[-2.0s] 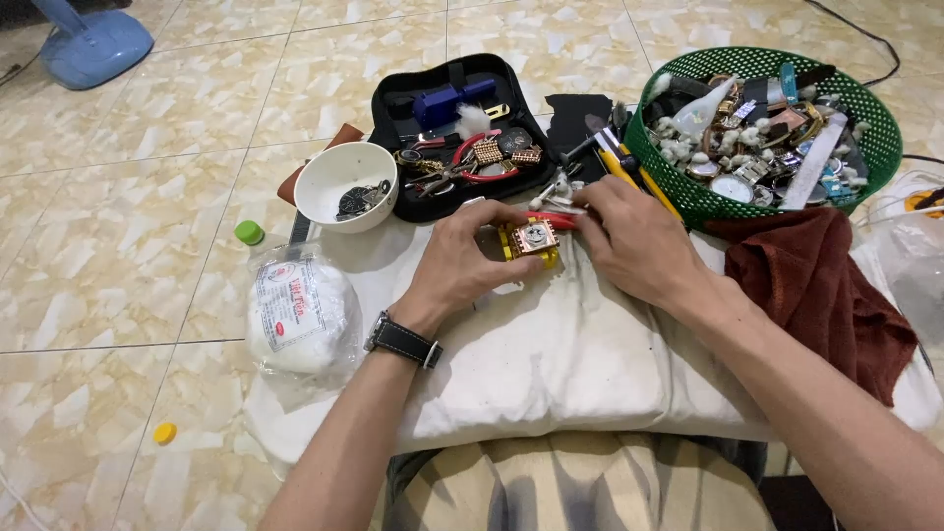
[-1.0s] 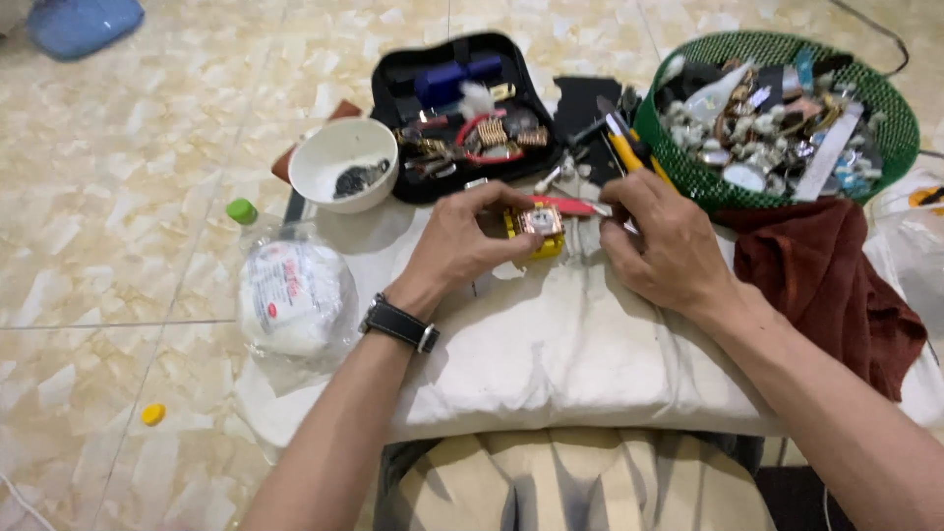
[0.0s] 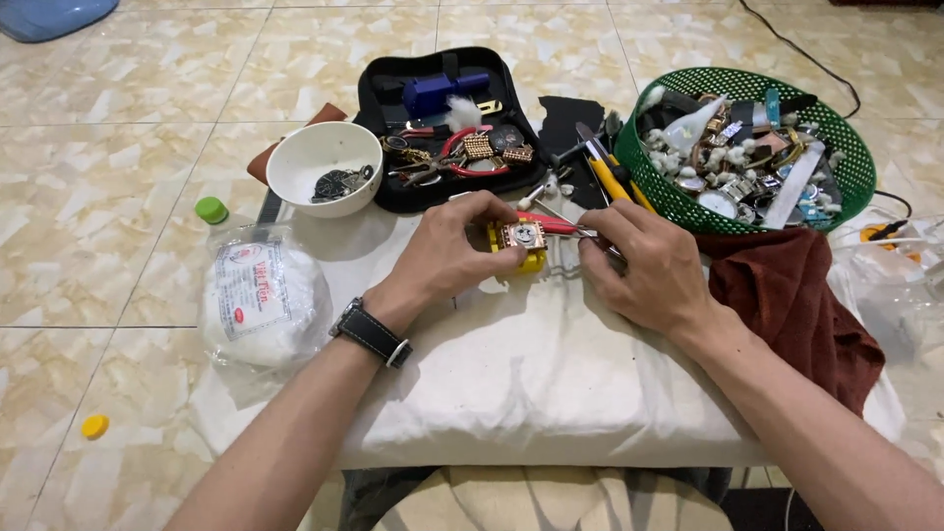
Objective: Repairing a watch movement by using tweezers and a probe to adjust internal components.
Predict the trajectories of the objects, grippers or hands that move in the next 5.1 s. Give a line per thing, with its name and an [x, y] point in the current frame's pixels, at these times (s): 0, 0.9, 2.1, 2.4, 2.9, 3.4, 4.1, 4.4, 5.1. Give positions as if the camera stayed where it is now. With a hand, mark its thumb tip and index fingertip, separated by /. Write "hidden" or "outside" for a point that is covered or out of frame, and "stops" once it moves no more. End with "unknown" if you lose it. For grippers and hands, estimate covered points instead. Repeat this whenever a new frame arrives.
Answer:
metal tweezers: [593, 237] [577, 244] [574, 243] [575, 243] [588, 228] [585, 248] [602, 220] [602, 239] [575, 240]
right hand: [584, 237]/[578, 222] [576, 249]/[570, 228] [576, 243]/[577, 236] [578, 244]/[576, 236] [585, 227]/[586, 221] [577, 249]/[577, 234] [603, 223]/[608, 219] [605, 238]/[613, 230] [588, 246]/[574, 232]

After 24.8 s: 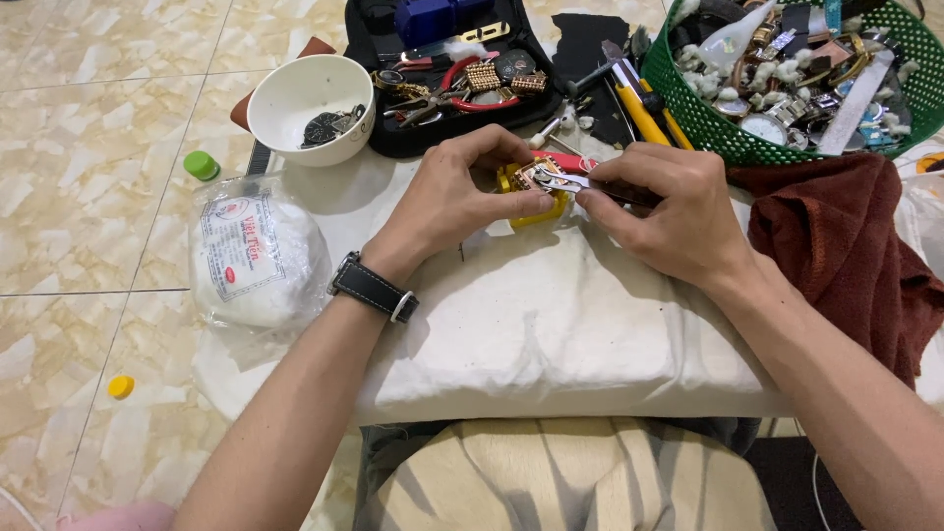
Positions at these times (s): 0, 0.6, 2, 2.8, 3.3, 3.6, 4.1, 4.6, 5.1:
metal tweezers: [587, 183] [590, 183] [593, 185] [593, 184] [594, 183] [593, 183] [593, 183] [594, 181] [605, 175]
right hand: [587, 183]/[588, 177] [589, 185]/[590, 179] [597, 185]/[592, 180] [602, 185]/[596, 183] [602, 186]/[595, 182] [600, 185]/[595, 181] [602, 184]/[594, 180] [600, 183]/[595, 180] [617, 176]/[608, 174]

